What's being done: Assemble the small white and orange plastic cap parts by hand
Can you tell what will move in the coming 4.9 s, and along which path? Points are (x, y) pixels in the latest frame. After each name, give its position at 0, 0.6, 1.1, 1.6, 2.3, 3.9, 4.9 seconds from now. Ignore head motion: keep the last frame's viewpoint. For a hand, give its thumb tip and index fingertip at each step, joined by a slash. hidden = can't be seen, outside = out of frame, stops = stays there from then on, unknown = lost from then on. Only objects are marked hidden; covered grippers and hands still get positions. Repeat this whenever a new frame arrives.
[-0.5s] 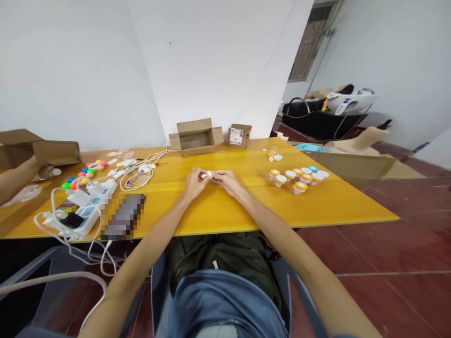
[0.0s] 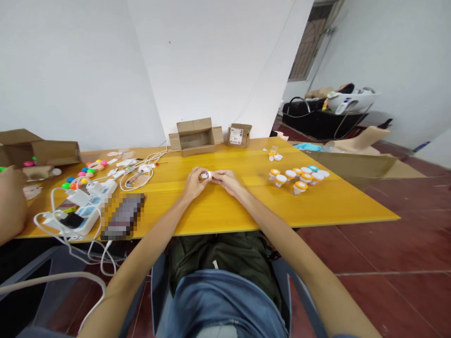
left hand: (210, 179)/(210, 174) (209, 179)/(209, 176) (207, 184)/(207, 184) (207, 184)/(207, 182) stops
right hand: (206, 175)/(210, 175) (205, 174)/(209, 179) (201, 171)/(195, 163) (205, 171)/(199, 175) (206, 171)/(201, 173) (203, 178)/(208, 177) (200, 179)/(209, 175)

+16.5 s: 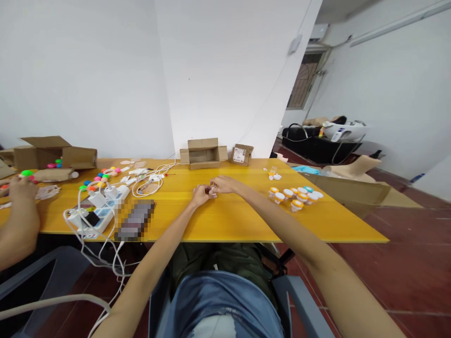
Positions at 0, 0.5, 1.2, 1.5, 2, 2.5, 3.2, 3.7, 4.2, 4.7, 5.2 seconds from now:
left hand: (216, 196)/(213, 194) (215, 197)/(213, 195) (215, 197)/(213, 194) (215, 197)/(212, 195) (215, 196)/(213, 192) (215, 189)/(211, 185) (214, 184)/(212, 189) (215, 190)/(212, 183) (216, 190)/(214, 186) stops
right hand: (212, 193)/(210, 192) (215, 191)/(210, 193) (214, 192)/(210, 193) (215, 191)/(208, 194) (212, 191)/(213, 192) (212, 189)/(213, 189) (211, 187)/(213, 190) stops

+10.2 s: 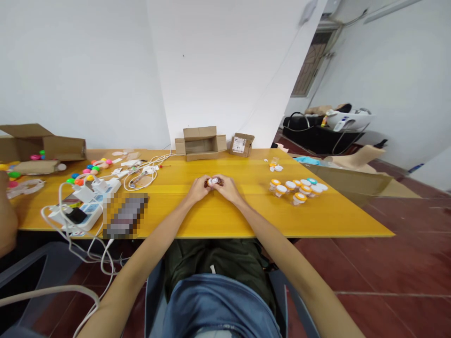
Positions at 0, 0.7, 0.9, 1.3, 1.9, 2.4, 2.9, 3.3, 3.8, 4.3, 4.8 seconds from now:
small white and orange plastic cap assembly: (213, 181) (213, 181) (213, 181) (213, 180) (215, 182) (229, 180) (260, 183) (270, 184) (274, 184) (278, 185) (278, 185)
right hand: (209, 185)/(208, 182) (210, 185)/(209, 182) (209, 184)/(208, 182) (210, 184)/(210, 181) (210, 187)/(208, 179) (225, 184)/(223, 176) (257, 184)/(257, 181) (267, 185)/(268, 183) (267, 180)/(272, 176) unknown

